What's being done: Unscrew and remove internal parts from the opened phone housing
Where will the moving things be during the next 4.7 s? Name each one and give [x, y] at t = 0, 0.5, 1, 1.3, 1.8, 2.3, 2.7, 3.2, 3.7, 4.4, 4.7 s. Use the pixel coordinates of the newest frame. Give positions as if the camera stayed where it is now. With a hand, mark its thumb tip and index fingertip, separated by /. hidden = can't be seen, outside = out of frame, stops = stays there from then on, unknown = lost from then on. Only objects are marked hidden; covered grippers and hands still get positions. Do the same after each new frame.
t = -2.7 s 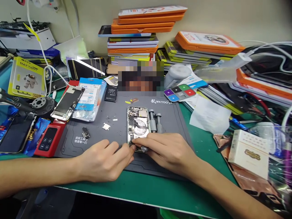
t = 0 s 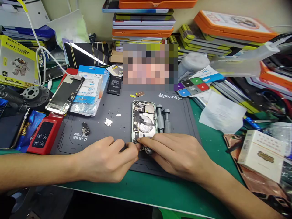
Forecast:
slim dark gray precision screwdriver: [147, 150] [146, 151] [146, 151] [147, 151] [145, 150] [198, 106] [191, 103] [153, 134] [157, 131] [157, 138] [158, 139]
left hand: [133, 158]/[131, 150] [131, 159]/[132, 150] [131, 160]/[132, 150] [130, 158]/[134, 150] [131, 157]/[134, 149] [137, 164]/[137, 146] [137, 164]/[139, 146] [137, 163]/[138, 147] [136, 161]/[138, 147] [138, 163]/[136, 149] [139, 163]/[138, 148]
right hand: [150, 143]/[141, 143] [150, 145]/[141, 143] [149, 145]/[140, 143] [151, 144]/[141, 143] [148, 145]/[141, 144] [192, 109]/[198, 81] [183, 107]/[189, 87] [157, 137]/[150, 124] [161, 132]/[157, 117] [158, 141]/[153, 117] [161, 141]/[155, 116]

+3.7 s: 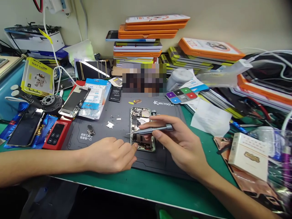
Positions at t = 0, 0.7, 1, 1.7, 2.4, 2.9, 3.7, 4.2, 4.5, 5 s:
slim dark gray precision screwdriver: [151, 130] [151, 136] [152, 136] [157, 134] [154, 136] [157, 134] [163, 135] [158, 135] [154, 137] [153, 138]
right hand: [154, 131]/[150, 119] [151, 138]/[147, 119] [153, 138]/[149, 118] [159, 133]/[157, 112] [153, 137]/[153, 117] [157, 134]/[159, 112] [153, 138]/[171, 122] [149, 141]/[163, 124] [152, 142]/[161, 125] [157, 141]/[160, 126]

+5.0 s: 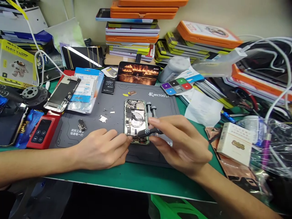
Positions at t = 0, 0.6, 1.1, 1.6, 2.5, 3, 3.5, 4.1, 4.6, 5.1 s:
slim dark gray precision screwdriver: [147, 132] [148, 132] [161, 130] [140, 128] [150, 126] [148, 128] [147, 128] [153, 126] [147, 124] [143, 126]
left hand: [127, 148]/[129, 138] [127, 149]/[130, 138] [128, 154]/[131, 139] [127, 153]/[131, 138] [130, 153]/[130, 138] [127, 150]/[129, 138] [127, 149]/[130, 138] [127, 151]/[130, 139] [129, 152]/[131, 139] [129, 153]/[131, 140]
right hand: [151, 135]/[155, 119] [153, 133]/[153, 119] [148, 135]/[174, 118] [139, 132]/[139, 125] [145, 130]/[154, 102] [143, 134]/[150, 108] [142, 134]/[148, 108] [150, 129]/[159, 102] [138, 129]/[153, 111] [137, 131]/[145, 112]

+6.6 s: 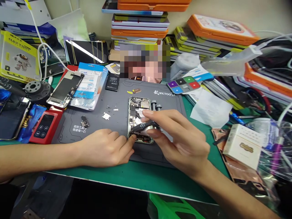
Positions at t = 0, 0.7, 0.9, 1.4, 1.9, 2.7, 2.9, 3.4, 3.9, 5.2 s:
slim dark gray precision screwdriver: [144, 126] [146, 125] [164, 114] [173, 100] [176, 99] [181, 98] stops
thick gray precision screwdriver: [159, 108] [159, 108] [159, 108] [159, 108] [168, 118] [172, 120] [174, 114] [185, 105] [141, 125] [161, 128]
right hand: [149, 128]/[142, 112] [146, 128]/[141, 113] [163, 115]/[169, 92] [170, 102]/[167, 92] [156, 108]/[157, 97] [160, 113]/[168, 108] [168, 115]/[165, 102] [173, 106]/[175, 88] [144, 127]/[137, 118] [149, 127]/[151, 104]

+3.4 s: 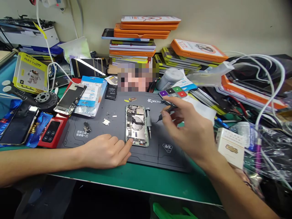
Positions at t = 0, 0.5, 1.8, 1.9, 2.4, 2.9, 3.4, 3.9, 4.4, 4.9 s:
thick gray precision screwdriver: [166, 112] [136, 128] [147, 128] [146, 128] [147, 129] [146, 130] [144, 130] [154, 126] [142, 134] [138, 134]
left hand: [128, 153]/[132, 141] [128, 152]/[132, 141] [130, 151]/[131, 141] [130, 151]/[131, 142] [129, 150]/[132, 140] [129, 151]/[132, 141] [129, 151]/[131, 142] [131, 161]/[134, 148] stops
right hand: [164, 113]/[164, 98] [140, 132]/[134, 124] [144, 131]/[145, 112] [144, 131]/[145, 112] [145, 132]/[148, 111] [144, 133]/[145, 112] [143, 133]/[144, 113] [154, 130]/[173, 107] [138, 140]/[149, 125] [141, 142]/[145, 125]

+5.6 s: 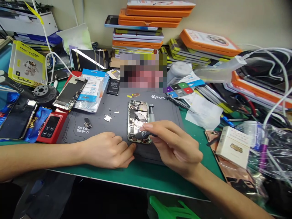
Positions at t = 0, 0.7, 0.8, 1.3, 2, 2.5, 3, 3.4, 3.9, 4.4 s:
thick gray precision screwdriver: [147, 133] [145, 135] [145, 134] [150, 133] [171, 112] [172, 112] [170, 112] [171, 112] [171, 113] [174, 112]
small black and silver phone module: [87, 122] [87, 122] [87, 122] [87, 122] [87, 122] [87, 122] [89, 127] [116, 140] [123, 145] [122, 143]
left hand: [133, 157]/[134, 145] [133, 157]/[134, 146] [133, 157]/[134, 145] [127, 158]/[132, 147] [83, 117]/[89, 116] [84, 120]/[87, 120] [88, 123]/[86, 126] [114, 139]/[113, 140] [121, 142]/[118, 143] [123, 134]/[119, 133]
right hand: [150, 135]/[148, 126] [145, 137]/[145, 126] [144, 137]/[146, 125] [144, 136]/[161, 119] [174, 109]/[184, 90] [177, 108]/[187, 89] [176, 108]/[185, 89] [175, 108]/[186, 89] [177, 108]/[184, 89] [180, 107]/[189, 88]

